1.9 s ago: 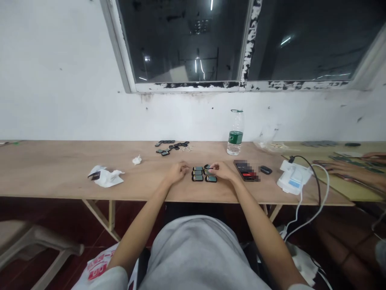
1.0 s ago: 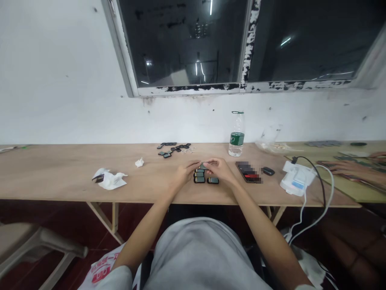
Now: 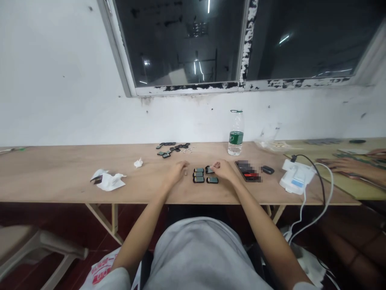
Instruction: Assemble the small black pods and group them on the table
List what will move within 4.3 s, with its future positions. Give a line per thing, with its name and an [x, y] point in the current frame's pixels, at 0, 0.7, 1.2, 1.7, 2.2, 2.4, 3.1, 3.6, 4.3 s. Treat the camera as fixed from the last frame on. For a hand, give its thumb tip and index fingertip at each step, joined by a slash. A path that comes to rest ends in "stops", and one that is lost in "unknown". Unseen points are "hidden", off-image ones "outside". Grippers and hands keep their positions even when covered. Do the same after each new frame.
small black pod: [212, 180] [212, 180] [211, 181] [207, 174] [206, 170] [206, 169] [205, 169] [213, 176] [211, 179]
left hand: [186, 168]/[190, 165] [185, 174]/[187, 170] [181, 173]/[186, 171] [196, 170]/[199, 169] [200, 171]/[205, 169] [200, 171]/[205, 168] [199, 170]/[203, 167] [180, 173]/[182, 170] [182, 177]/[184, 168]

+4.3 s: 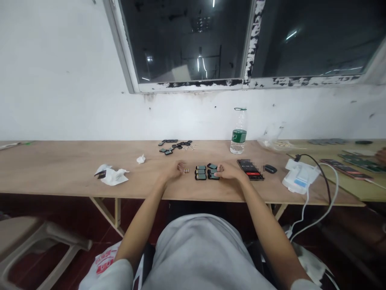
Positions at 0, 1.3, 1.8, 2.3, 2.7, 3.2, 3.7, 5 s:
small black pod: [201, 176] [199, 180] [201, 165] [202, 163] [202, 162] [201, 162] [199, 175] [199, 178]
left hand: [184, 174]/[186, 165] [195, 170]/[197, 169] [196, 167]/[202, 164] [195, 166]/[202, 161] [191, 165]/[202, 161] [193, 160]/[197, 158] [181, 170]/[184, 165] [191, 171]/[194, 169]
right hand: [216, 176]/[220, 175] [202, 180]/[200, 179] [202, 165]/[203, 166] [202, 163]/[203, 164] [202, 161]/[203, 162] [202, 161]/[205, 161] [201, 174]/[201, 173] [204, 174]/[202, 171]

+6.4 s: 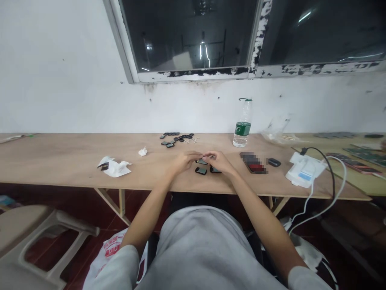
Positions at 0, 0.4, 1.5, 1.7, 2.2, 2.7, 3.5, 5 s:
small black pod: [204, 158] [204, 157] [205, 157] [204, 158] [206, 164] [204, 165] stops
left hand: [195, 159]/[204, 158] [194, 160]/[205, 158] [200, 160]/[205, 159] [199, 161]/[203, 160] [185, 161]/[188, 158] [183, 165]/[186, 162] [187, 167]/[188, 161] [186, 161]/[187, 159]
right hand: [202, 158]/[201, 157] [204, 158]/[202, 156] [205, 158]/[203, 157] [204, 159]/[203, 158] [207, 161]/[205, 161] stops

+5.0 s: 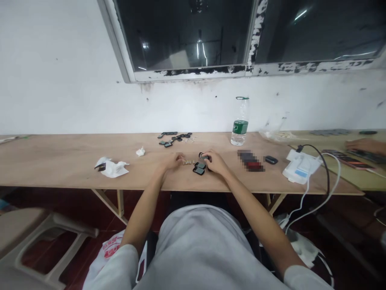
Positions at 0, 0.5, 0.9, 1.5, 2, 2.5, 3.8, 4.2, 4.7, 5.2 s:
small black pod: hidden hidden hidden hidden hidden hidden [211, 158] [212, 158] [221, 158] [221, 158]
left hand: [184, 160]/[185, 159] [194, 158]/[198, 156] [195, 157]/[200, 154] [194, 157]/[200, 154] [194, 156]/[198, 154] [183, 152]/[185, 155] [183, 161]/[184, 161] [183, 166]/[184, 162] [182, 165]/[182, 162] [191, 159]/[190, 157]
right hand: [206, 160]/[201, 158] [203, 157]/[200, 154] [202, 156]/[201, 153] [201, 155]/[201, 152] [202, 156]/[202, 152] [204, 160]/[202, 156] [209, 161]/[206, 162] [218, 159]/[211, 158] [225, 160]/[223, 159] [223, 158]/[221, 159]

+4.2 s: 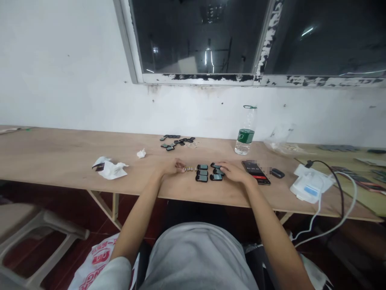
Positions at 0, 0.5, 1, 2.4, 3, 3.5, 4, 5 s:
small black pod: [215, 166] [225, 166] [225, 167] [209, 164] [225, 165] [218, 163] stops
small black pod: [218, 172] [218, 172] [218, 172] [218, 172] [218, 172] [218, 170] [217, 165] [210, 165]
left hand: [184, 172]/[185, 167] [184, 171]/[184, 167] [194, 165]/[193, 163] [208, 168]/[204, 162] [190, 162]/[188, 160] unknown
right hand: [221, 167]/[214, 166] [228, 169]/[227, 167] [227, 167]/[224, 167] [210, 164]/[208, 161] [226, 164]/[225, 164] [220, 171]/[222, 173] [218, 164]/[218, 164] [214, 164]/[213, 163]

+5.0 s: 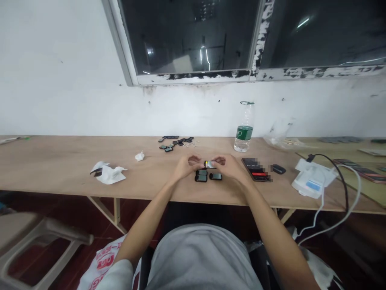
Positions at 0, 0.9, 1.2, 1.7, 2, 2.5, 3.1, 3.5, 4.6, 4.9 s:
small black pod: [215, 176] [214, 176] [214, 174] [207, 163] [207, 163] [205, 169] [216, 173] stops
small black pod: [201, 178] [201, 178] [201, 178] [201, 178] [201, 178] [201, 178] [201, 178] [201, 178] [204, 165] [203, 166]
right hand: [213, 163]/[212, 163] [218, 179]/[221, 178] [217, 175]/[219, 174] [208, 162]/[208, 161] [207, 163]/[206, 161] [207, 168]/[204, 166] [220, 172]/[219, 171] [205, 178]/[202, 178] [205, 164]/[206, 164] [204, 164]/[205, 165]

